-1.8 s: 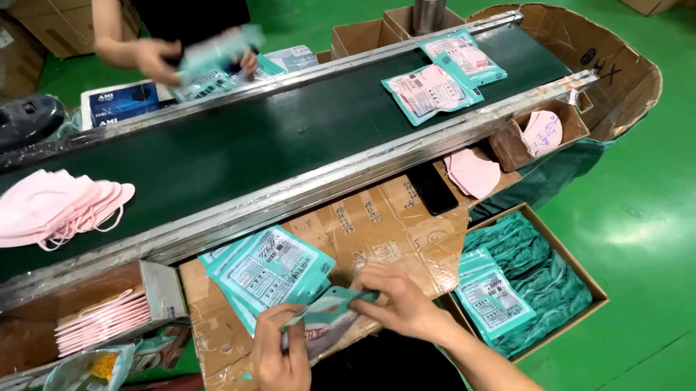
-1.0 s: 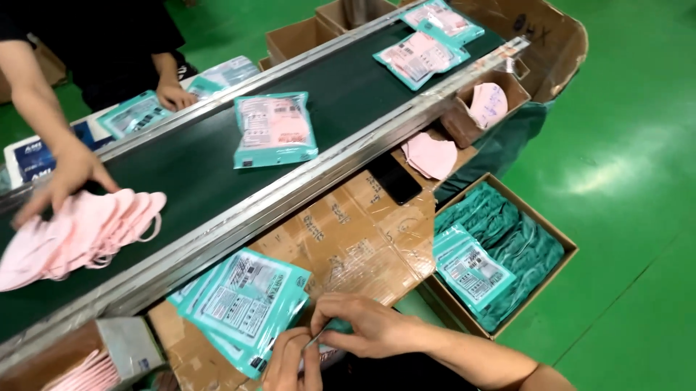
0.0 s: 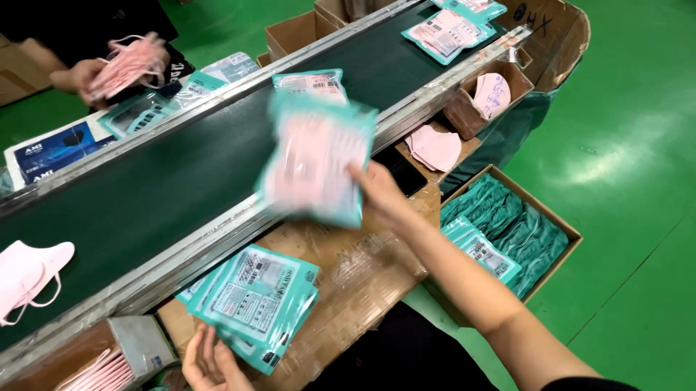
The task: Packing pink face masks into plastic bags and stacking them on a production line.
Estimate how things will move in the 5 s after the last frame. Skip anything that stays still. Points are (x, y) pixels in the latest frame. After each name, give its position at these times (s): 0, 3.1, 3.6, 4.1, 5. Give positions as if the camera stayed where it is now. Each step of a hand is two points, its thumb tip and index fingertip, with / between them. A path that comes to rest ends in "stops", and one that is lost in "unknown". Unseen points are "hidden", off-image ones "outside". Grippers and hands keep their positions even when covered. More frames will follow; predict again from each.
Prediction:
teal plastic bag of pink masks: (318, 157) (349, 95) stops
stack of pink face masks: (29, 277) (29, 277) (29, 277) (29, 277) (317, 262)
right hand: (337, 184)/(333, 186) (304, 237)/(281, 240) (296, 233)/(275, 230) (287, 243)/(265, 243) (365, 248)/(356, 227)

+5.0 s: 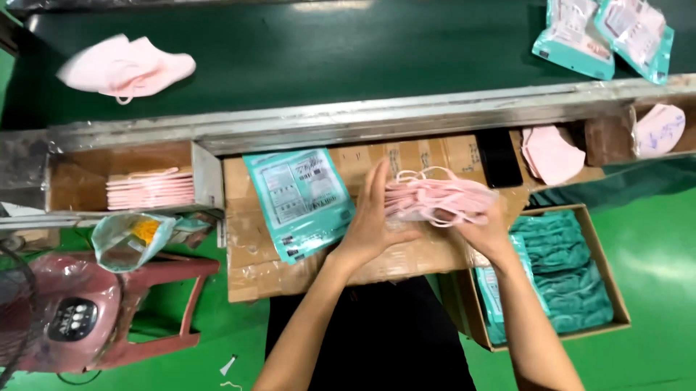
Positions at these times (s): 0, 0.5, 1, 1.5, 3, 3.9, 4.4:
stack of pink face masks: (438, 201) (435, 217) (431, 216) (395, 209) (343, 211) hidden hidden
teal plastic mask bag: (301, 199) (301, 199) (301, 199) (309, 194) (357, 208) (366, 240) (357, 244)
left hand: (423, 232)/(393, 163) (428, 243)/(402, 182) (421, 233)/(404, 180) (318, 226)/(317, 222) (385, 267)/(393, 252) (329, 218)/(330, 213) (355, 229)/(352, 226)
right hand: (442, 212)/(446, 189) (419, 240)/(461, 173) (419, 238)/(452, 182) (422, 195)/(419, 178) (393, 224)/(394, 203) (408, 231)/(408, 223) (391, 244)/(385, 231)

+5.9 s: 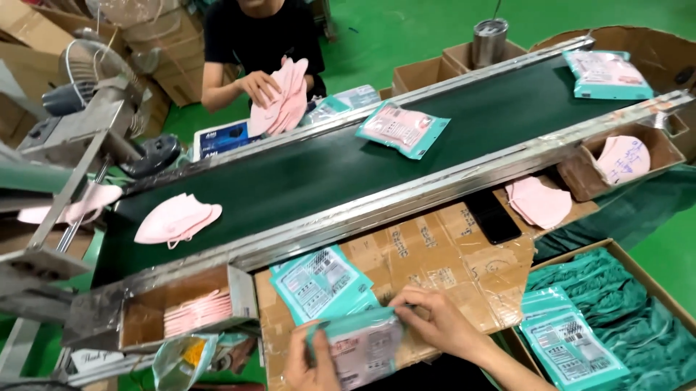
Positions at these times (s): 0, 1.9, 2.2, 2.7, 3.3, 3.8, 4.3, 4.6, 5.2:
teal plastic mask bag: (357, 345) (443, 148) stops
stack of pink face masks: (176, 219) (176, 219) (176, 219) (176, 219) (176, 219) (176, 219) (390, 235) (442, 284) (441, 289)
right hand: (397, 312)/(391, 310) (412, 266)/(386, 265) (412, 269)/(386, 267) (417, 273)/(393, 270) (400, 272)/(377, 269) (390, 274)/(367, 270) (432, 270)/(440, 230) (448, 307)/(455, 264) (458, 306)/(454, 283)

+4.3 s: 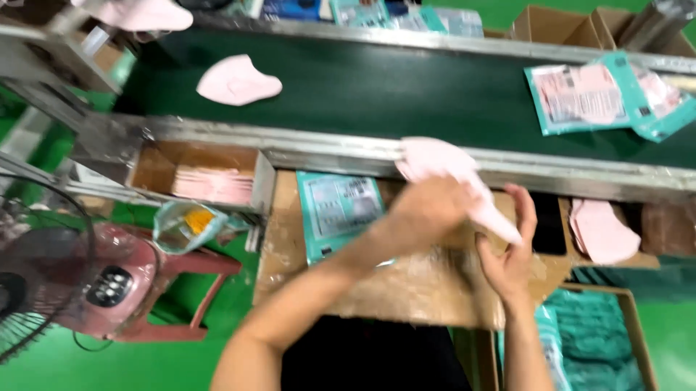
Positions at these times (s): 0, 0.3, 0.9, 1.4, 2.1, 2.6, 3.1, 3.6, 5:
stack of pink face masks: (451, 179) (480, 246) (469, 247) (396, 252) (403, 257) (398, 219) hidden hidden hidden
teal plastic mask bag: (343, 212) (343, 212) (343, 212) (340, 215) (402, 199) (384, 204) (422, 262) (436, 281) (422, 271)
left hand: (452, 207)/(468, 191) (461, 283)/(443, 210) (453, 268)/(435, 226) (351, 241)/(353, 239) (372, 257)/(356, 243) (395, 257)/(387, 244) (413, 253)/(414, 235) (402, 258)/(401, 247) (410, 253)/(409, 247)
right hand: (477, 230)/(509, 194) (469, 268)/(497, 231) (475, 269)/(481, 246) (420, 241)/(417, 227) (418, 237)/(423, 225) (417, 259)/(406, 252) (443, 266)/(445, 254) (488, 258)/(487, 257) (447, 278)/(448, 278)

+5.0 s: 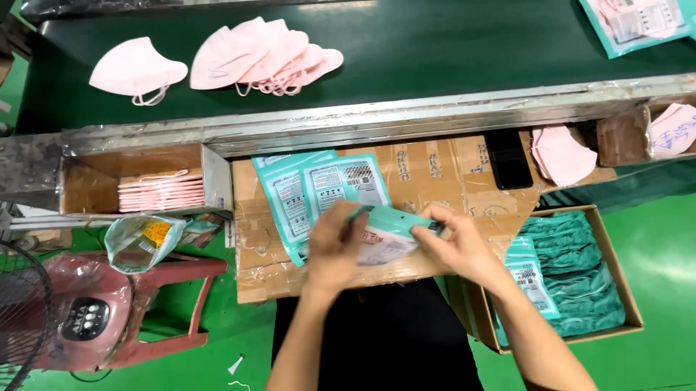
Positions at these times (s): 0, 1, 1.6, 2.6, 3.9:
teal plastic mask bag: (386, 234) outside stops
stack of pink face masks: (264, 56) (415, 125) (448, 227) (447, 205) (369, 200)
teal plastic mask bag: (346, 190) (346, 190) (346, 190) (303, 207) (311, 171)
left hand: (372, 218)/(370, 212) (419, 146)/(433, 134) (440, 255)/(414, 188) (329, 228)/(326, 218) (353, 216)/(342, 204)
right hand: (414, 234)/(415, 234) (475, 182)/(499, 138) (443, 243)/(470, 195) (461, 209)/(461, 199) (392, 219)/(387, 206)

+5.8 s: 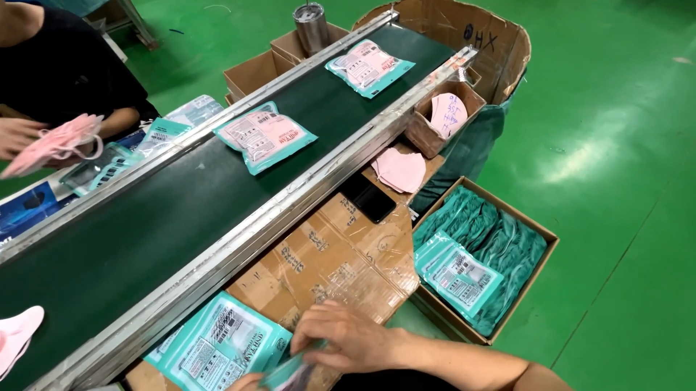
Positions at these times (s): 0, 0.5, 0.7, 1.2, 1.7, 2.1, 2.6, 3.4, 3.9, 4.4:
teal plastic mask bag: (291, 371) (308, 374) (288, 388) (280, 363) (250, 175) stops
stack of pink face masks: (17, 337) (17, 337) (17, 337) (17, 337) (17, 337) (17, 337) (17, 337) (17, 337) (17, 337) outside
pile of empty teal bags: (217, 345) (217, 345) (217, 345) (217, 345) (217, 345) (228, 357) (240, 346) stops
right hand: (305, 362)/(307, 351) (304, 375)/(303, 364) (308, 371)/(310, 361) (308, 296)/(303, 301) (295, 271)/(285, 265) (267, 310)/(255, 295) (295, 276)/(272, 281) (312, 266)/(287, 272) (292, 275)/(266, 281) (294, 283)/(269, 287)

